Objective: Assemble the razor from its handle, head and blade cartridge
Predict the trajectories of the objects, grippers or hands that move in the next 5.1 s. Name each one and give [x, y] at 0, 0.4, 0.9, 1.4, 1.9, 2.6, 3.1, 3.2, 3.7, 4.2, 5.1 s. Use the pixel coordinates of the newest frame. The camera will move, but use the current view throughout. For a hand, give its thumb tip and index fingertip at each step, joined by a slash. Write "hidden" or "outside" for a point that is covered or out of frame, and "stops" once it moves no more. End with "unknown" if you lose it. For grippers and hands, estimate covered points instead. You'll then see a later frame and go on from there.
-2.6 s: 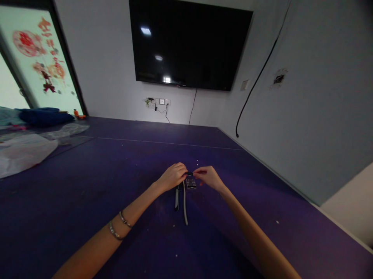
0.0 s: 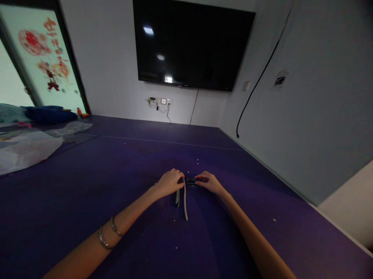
black and silver razor handle: [177, 197] [177, 197] [177, 194] [178, 193] [180, 178] [189, 175] [233, 187] [237, 188] [240, 192] stops
long curved white handle: [185, 199] [185, 199] [185, 199] [185, 199] [185, 199] [185, 199] [185, 199] [185, 199] [186, 199] [186, 197] [220, 193]
small black razor head: hidden hidden [177, 179] [176, 180] [179, 166] [188, 163] [228, 173] [232, 176] [233, 180] stops
left hand: [184, 183]/[184, 180] [180, 181]/[179, 180] [177, 197]/[172, 201] [179, 198]/[175, 201] [181, 182]/[177, 189] [191, 181]/[187, 184] [192, 199]/[185, 202] [190, 197]/[184, 201] [186, 198]/[183, 201] [186, 194]/[182, 198] [214, 192]/[204, 191]
right hand: [196, 183]/[195, 178] [193, 187]/[191, 180] [193, 187]/[191, 180] [197, 176]/[195, 173] [190, 172]/[190, 174] [189, 175]/[191, 174] [231, 185]/[231, 184] [235, 186]/[236, 187] [240, 192]/[241, 194] [239, 187]/[238, 186] [211, 177]/[209, 174]

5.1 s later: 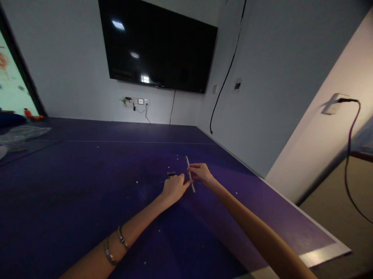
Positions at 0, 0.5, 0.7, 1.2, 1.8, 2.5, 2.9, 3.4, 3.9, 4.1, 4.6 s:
long curved white handle: [190, 174] [223, 177] [222, 178] stops
clear pack of blade cartridges: [171, 174] [171, 174] [171, 174] [171, 174] [171, 175] [189, 183] [195, 184] [223, 172] [226, 176] stops
left hand: [191, 181]/[183, 182] [167, 176]/[163, 175] [165, 175]/[162, 175] [166, 176]/[163, 176] [171, 179]/[171, 170] [189, 190]/[189, 177] [195, 191]/[194, 177] [180, 185]/[178, 177] [178, 186]/[177, 181] stops
right hand: [188, 169]/[187, 167] [221, 173]/[219, 174] [220, 175]/[219, 177] [220, 177]/[219, 179] [213, 172]/[212, 175] [194, 192]/[189, 180] [197, 193]/[192, 183] [227, 176]/[220, 168] [231, 179]/[224, 175] [231, 179]/[223, 175] [231, 179]/[221, 173]

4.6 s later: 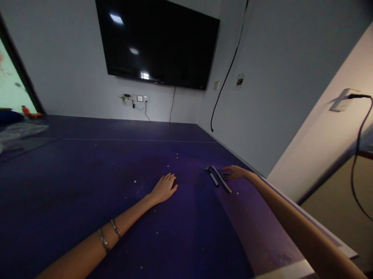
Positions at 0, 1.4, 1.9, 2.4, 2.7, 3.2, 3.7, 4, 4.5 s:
black and silver razor handle: [214, 178] [214, 178] [214, 178] [214, 178] [214, 178] [214, 178] [213, 177] [205, 173] [181, 167]
small black razor head: [207, 169] [207, 169] [207, 169] [207, 169] [207, 169] [207, 169] [208, 168] [199, 163] [176, 159]
left hand: [177, 185]/[177, 180] [135, 173]/[135, 170] [134, 174]/[134, 170] [134, 174]/[134, 170] [134, 174]/[133, 170] [134, 174]/[133, 169] [132, 171]/[133, 169] [146, 163]/[148, 164] [181, 165]/[182, 173]
right hand: [232, 178]/[222, 172] [187, 177]/[187, 172] [187, 177]/[187, 173] [187, 178]/[186, 173] [201, 170]/[199, 167] [215, 177]/[214, 179] [215, 180]/[213, 181] [206, 174]/[205, 175] [185, 172]/[183, 174]

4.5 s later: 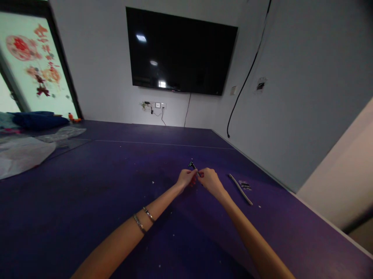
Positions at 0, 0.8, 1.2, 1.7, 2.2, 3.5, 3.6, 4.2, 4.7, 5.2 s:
black and silver razor handle: [196, 171] [172, 182] stops
long curved white handle: [241, 190] [241, 190] [241, 190] [241, 190] [239, 188] [179, 184] stops
clear pack of blade cartridges: [245, 185] [245, 185] [245, 185] [245, 185] [245, 185] [245, 185] [245, 185] [245, 185] [244, 183] [238, 179]
small black razor head: [192, 164] [171, 170] stops
left hand: [197, 169]/[197, 178] [172, 177]/[171, 182] [171, 179]/[170, 182] [174, 180]/[169, 186] [176, 184]/[169, 190] [172, 181]/[169, 188] [169, 178]/[166, 187] stops
right hand: [200, 177]/[198, 179] [215, 182]/[214, 186] [221, 187]/[219, 191] [241, 188]/[243, 192] [239, 191]/[242, 196] [187, 179]/[190, 183] [202, 178]/[202, 178] [257, 190]/[247, 180] [250, 188]/[240, 179] [241, 185]/[235, 178]

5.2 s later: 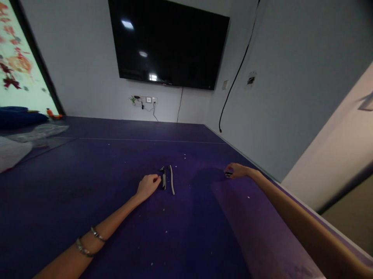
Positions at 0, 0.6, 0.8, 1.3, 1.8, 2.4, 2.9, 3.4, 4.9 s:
clear pack of blade cartridges: [228, 173] [184, 174] [181, 176] stops
left hand: [160, 177]/[157, 185] [161, 178]/[158, 186] [160, 178]/[159, 186] [161, 178]/[158, 186] [161, 178]/[158, 186] [144, 170]/[146, 169] [143, 171]/[143, 167] [143, 172]/[143, 167] [163, 169]/[160, 174]
right hand: [232, 178]/[226, 172] [187, 178]/[183, 172] [183, 181]/[178, 175] [183, 181]/[178, 175] [181, 181]/[178, 174] [200, 175]/[200, 169] [203, 176]/[201, 171] stops

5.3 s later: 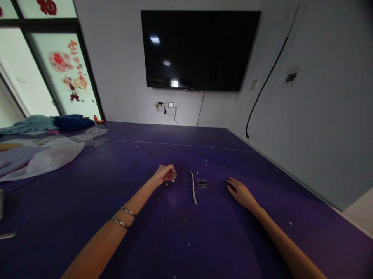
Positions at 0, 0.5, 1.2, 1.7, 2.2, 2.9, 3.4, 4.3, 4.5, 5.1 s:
black and silver razor handle: [174, 174] [169, 176] [169, 177] [169, 178] [169, 177] [180, 175] [181, 175] [181, 176] [182, 177] [179, 173]
small black razor head: [174, 165] [172, 167] [173, 169] [174, 171] [175, 168] [181, 169] [182, 170] [182, 170] [184, 171] [187, 170]
left hand: [174, 168]/[176, 172] [172, 168]/[173, 171] [173, 168]/[173, 174] [173, 169]/[173, 175] [174, 167]/[173, 174] [181, 172]/[179, 183] [182, 174]/[179, 184] [182, 176]/[179, 186] [183, 177]/[180, 187] [179, 171]/[179, 182]
right hand: [228, 186]/[225, 181] [228, 186]/[225, 181] [228, 186]/[225, 181] [228, 186]/[225, 181] [228, 186]/[225, 181] [186, 169]/[184, 168] [186, 170]/[184, 170] [187, 173]/[185, 172] [188, 174]/[186, 172] [191, 172]/[187, 171]

